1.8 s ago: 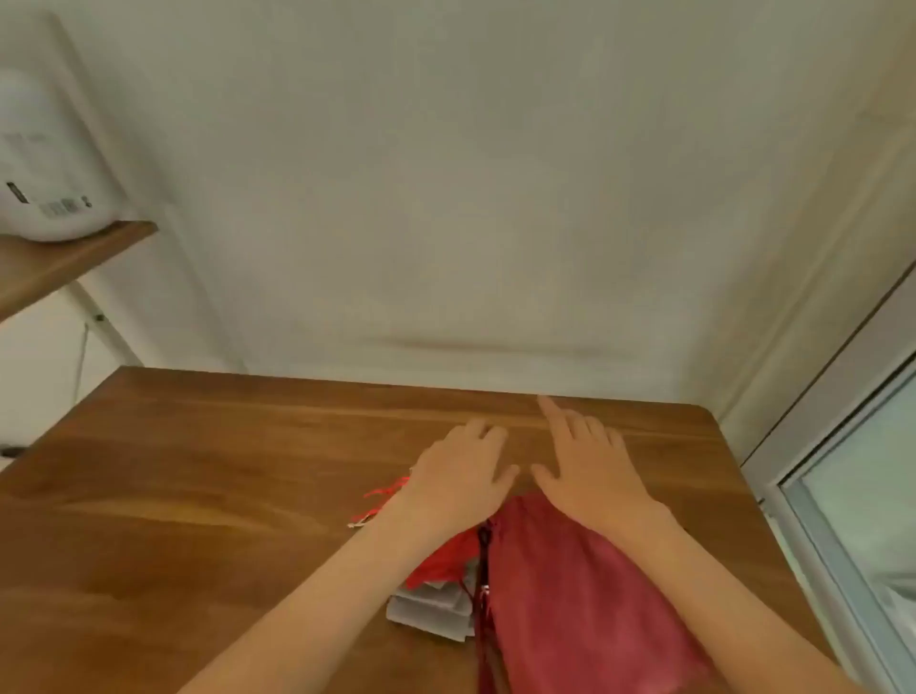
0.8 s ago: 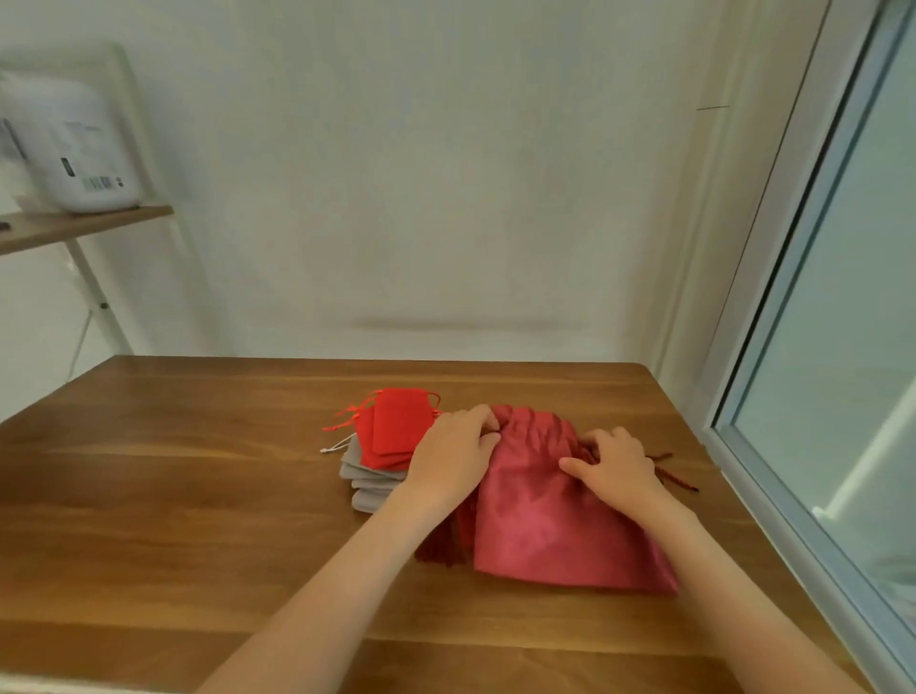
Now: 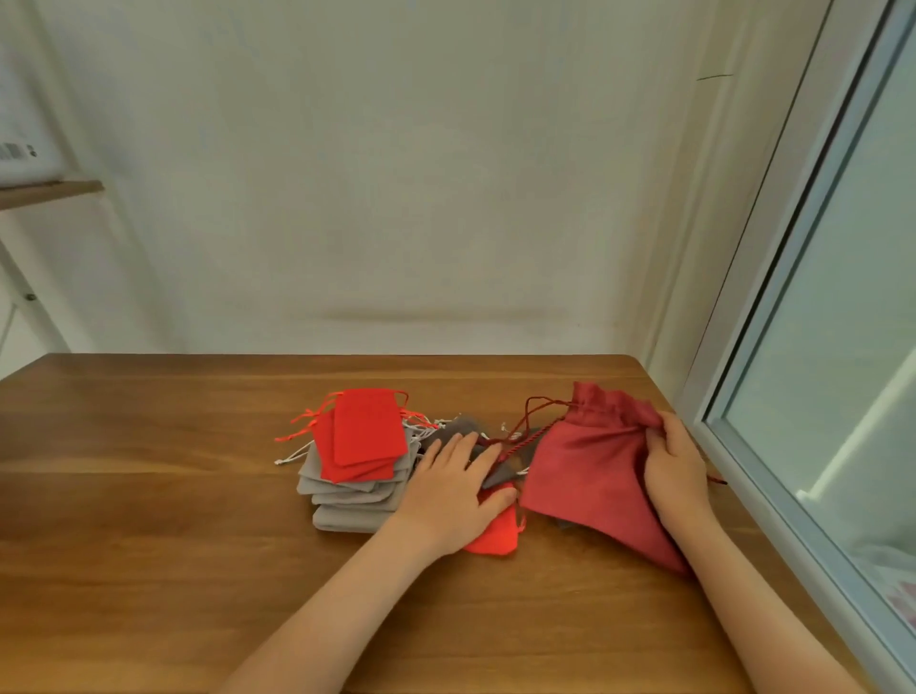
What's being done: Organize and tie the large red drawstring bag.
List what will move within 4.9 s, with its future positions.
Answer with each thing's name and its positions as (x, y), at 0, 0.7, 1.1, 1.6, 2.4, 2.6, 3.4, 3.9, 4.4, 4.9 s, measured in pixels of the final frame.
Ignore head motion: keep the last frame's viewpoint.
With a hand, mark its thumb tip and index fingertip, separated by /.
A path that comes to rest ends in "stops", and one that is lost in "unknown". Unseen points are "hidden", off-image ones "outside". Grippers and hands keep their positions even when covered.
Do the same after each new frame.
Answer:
large red satin drawstring bag: (601, 469) (410, 448) (481, 469) (532, 470) (534, 501) (538, 502) (538, 496) (517, 518) (525, 511) (524, 493)
pile of small red and dark gray pouches: (490, 501) (363, 469) stops
left hand: (516, 487)/(499, 436) (369, 418)/(383, 399) (447, 382)/(428, 361) (472, 400)/(470, 406) (444, 432)/(444, 421) (445, 430)/(443, 411) (450, 424)/(443, 427) (436, 411)/(433, 414) (438, 404)/(435, 402) (426, 407)/(432, 397)
right hand: (651, 423)/(632, 407) (448, 423)/(443, 420) (505, 398)/(499, 386) (595, 418)/(582, 400) (592, 436)/(577, 418) (586, 432)/(584, 423) (614, 417)/(591, 417) (578, 433)/(559, 413) (575, 442)/(576, 439) (593, 419)/(577, 420)

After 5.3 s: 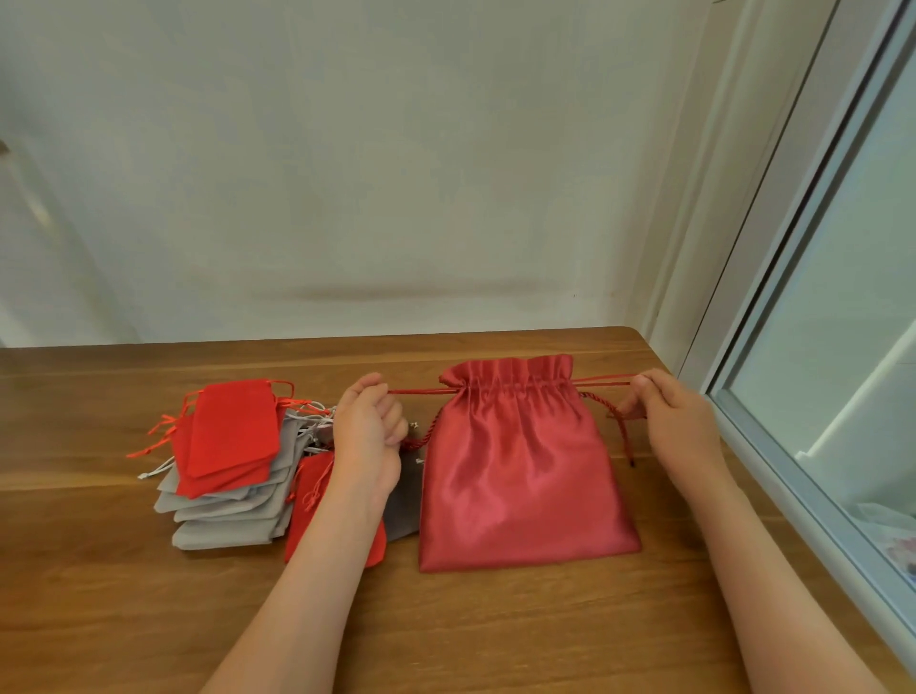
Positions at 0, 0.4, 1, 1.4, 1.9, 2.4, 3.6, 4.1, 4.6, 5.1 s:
large red satin drawstring bag: (520, 475) (526, 464) (530, 445) (524, 443) (537, 469) (549, 479) (570, 436) (574, 466) (542, 463) (546, 440)
left hand: (385, 393)/(383, 381) (356, 398)/(341, 404) (433, 424)/(443, 398) (452, 391)/(451, 383) (461, 435)/(461, 406) (479, 384)/(464, 416) (497, 374)/(520, 353) (521, 423)/(523, 430) (471, 362)/(439, 382) (501, 294)/(531, 291)
right hand: (641, 374)/(622, 405) (694, 381)/(667, 403) (605, 413)/(629, 346) (568, 403)/(564, 384) (581, 378)/(568, 388) (598, 395)/(563, 378) (614, 343)/(606, 371) (610, 341)/(590, 349) (605, 350)/(615, 379) (630, 324)/(605, 317)

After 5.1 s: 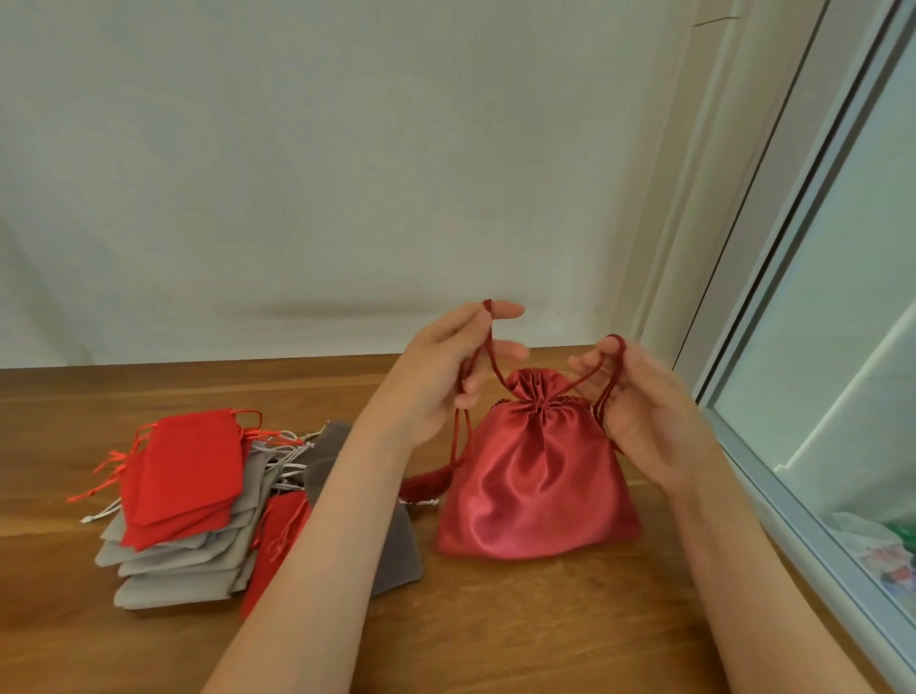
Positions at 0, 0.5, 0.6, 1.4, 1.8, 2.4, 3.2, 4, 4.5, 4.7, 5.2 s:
large red satin drawstring bag: (537, 475) (542, 510) (543, 512) (547, 501) (538, 503) (546, 498) (543, 509) (541, 518) (536, 510) (542, 500) (531, 447)
left hand: (487, 318)/(519, 316) (572, 359)/(566, 387) (558, 355)/(563, 384) (538, 341)/(543, 382) (538, 350)/(542, 382) (546, 384)/(553, 377) (540, 400)/(544, 399) (527, 373)/(534, 373) (553, 382)/(565, 375) (533, 370)/(552, 354) (475, 357)/(470, 373)
right hand: (621, 350)/(596, 343) (554, 382)/(551, 357) (549, 383)/(548, 351) (563, 361)/(562, 367) (537, 395)/(524, 386) (553, 381)/(535, 388) (552, 375)/(550, 413) (556, 374)/(529, 358) (556, 374)/(552, 401) (569, 373)/(566, 398) (627, 366)/(609, 383)

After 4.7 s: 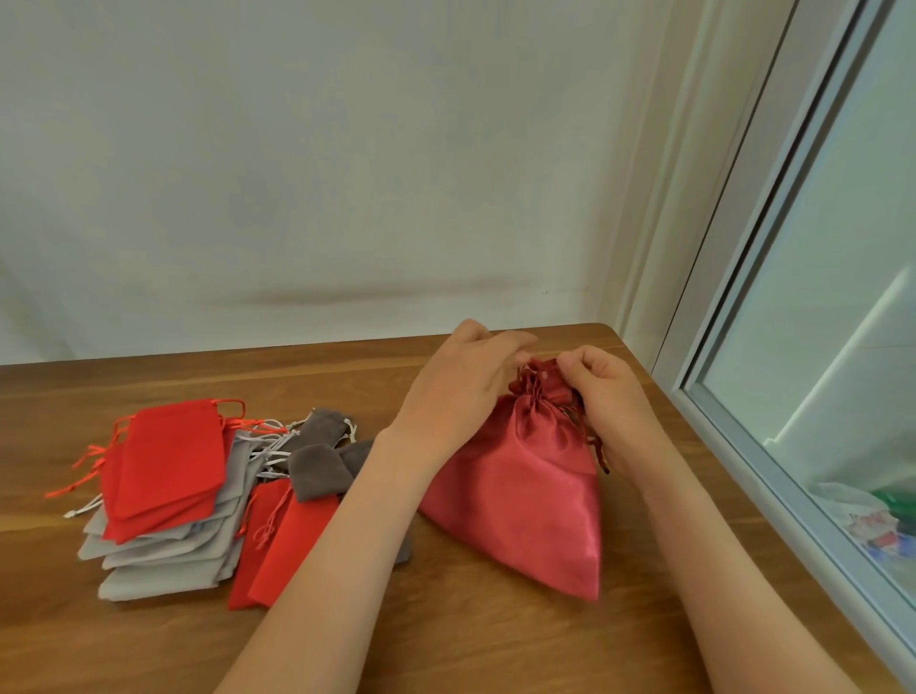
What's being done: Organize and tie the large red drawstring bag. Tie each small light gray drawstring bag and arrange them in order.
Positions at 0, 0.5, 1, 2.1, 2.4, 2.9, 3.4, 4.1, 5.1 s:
large red satin drawstring bag: (530, 479) (520, 426) (512, 425) (527, 397) stops
small light gray drawstring pouch: hidden hidden hidden hidden hidden hidden (213, 475) (161, 484) (453, 458)
stack of small bright red pouches: (165, 467) (165, 467) (165, 467) (165, 467) (165, 467) (165, 467) (150, 455) (43, 496) (30, 533)
left hand: (517, 349)/(537, 333) (459, 339)/(455, 354) (466, 352)/(434, 331) (323, 424)/(349, 399) (260, 463)/(276, 451) (234, 479)/(267, 460) (219, 483)/(158, 430) (96, 528)/(92, 445) (454, 426)/(436, 397)
right hand: (555, 351)/(552, 377) (613, 343)/(595, 360) (504, 406)/(511, 373) (372, 476)/(368, 436) (303, 531)/(329, 486) (266, 520)/(315, 459) (249, 488)/(213, 485) (197, 487)/(194, 502) (514, 408)/(493, 424)

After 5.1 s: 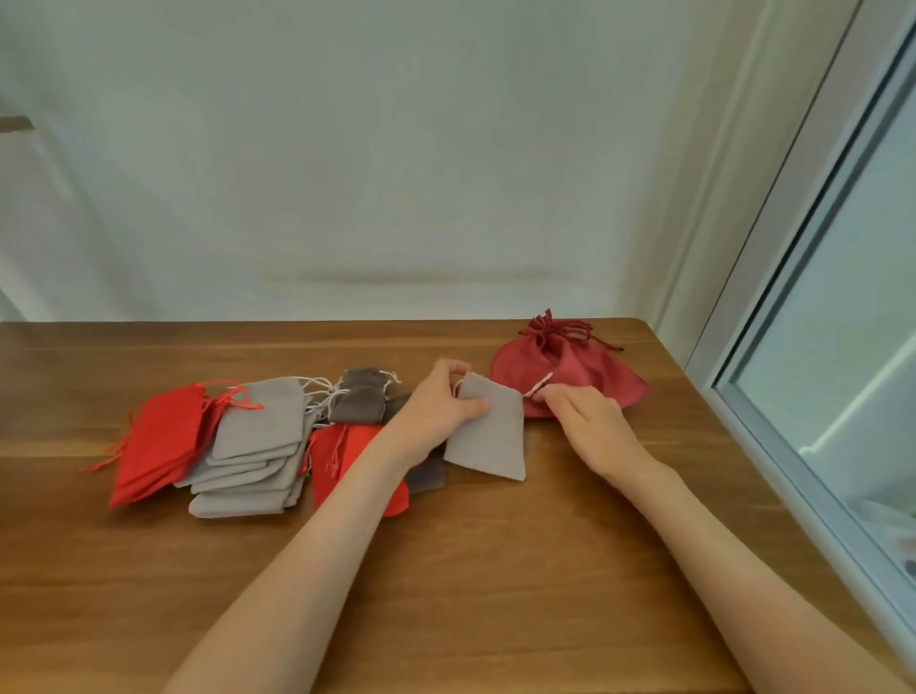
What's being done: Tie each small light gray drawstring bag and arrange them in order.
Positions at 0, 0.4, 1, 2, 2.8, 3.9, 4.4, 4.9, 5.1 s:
small light gray drawstring pouch: (488, 428) (491, 439) (516, 449) (525, 419) (521, 492) (525, 473) (549, 483) (516, 447) (512, 461)
left hand: (491, 399)/(475, 373) (480, 408)/(474, 400) (491, 390)/(496, 400) (447, 367)/(451, 392) (486, 386)/(484, 408) (517, 395)/(536, 400) (534, 417)/(541, 423) (496, 375)/(515, 390) (499, 386)/(501, 380)
right hand: (548, 387)/(527, 401) (558, 401)/(550, 385) (523, 403)/(505, 399) (569, 372)/(564, 354) (495, 409)/(495, 422) (516, 381)/(508, 389) (514, 384)/(505, 393) (535, 387)/(562, 421) (542, 374)/(562, 412)

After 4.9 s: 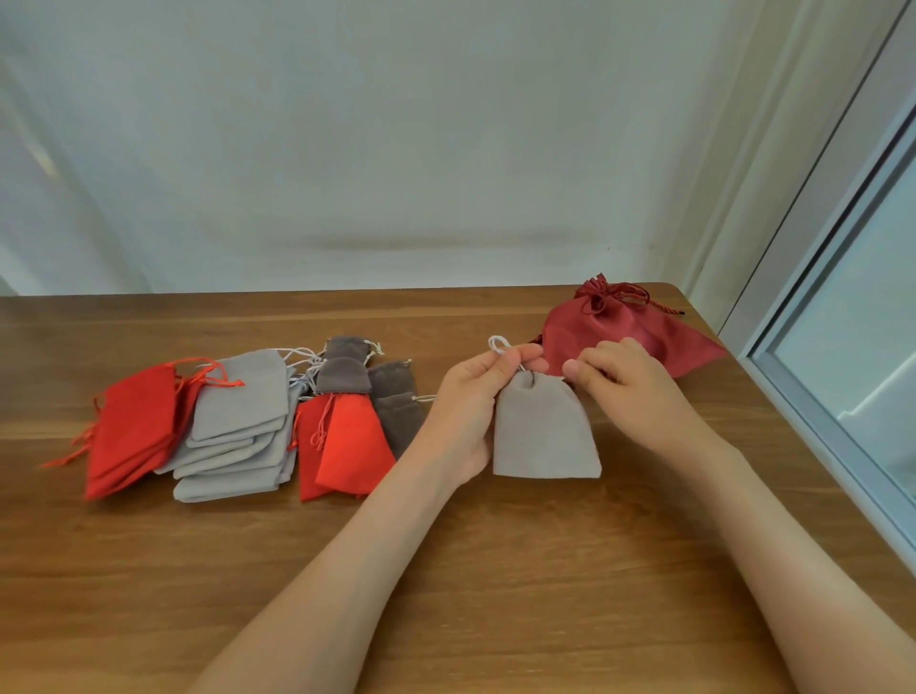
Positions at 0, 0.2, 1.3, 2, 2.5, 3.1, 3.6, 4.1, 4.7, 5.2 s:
small light gray drawstring pouch: (544, 426) (538, 442) (544, 455) (542, 457) (533, 448) (525, 449) (534, 440) (525, 439) (528, 441) (535, 408)
left hand: (520, 348)/(543, 364) (522, 360)/(525, 352) (527, 363)/(546, 386) (535, 371)/(548, 401) (527, 360)/(530, 395) (531, 376)/(544, 379) (510, 367)/(513, 390) (514, 362)/(518, 372) (531, 354)/(520, 371) (491, 360)/(496, 370)
right hand: (563, 360)/(594, 397) (571, 346)/(594, 388) (541, 371)/(529, 364) (548, 361)/(542, 370) (524, 387)/(521, 400) (536, 380)/(528, 399) (544, 362)/(531, 390) (536, 371)/(523, 382) (541, 372)/(535, 385) (564, 359)/(568, 372)

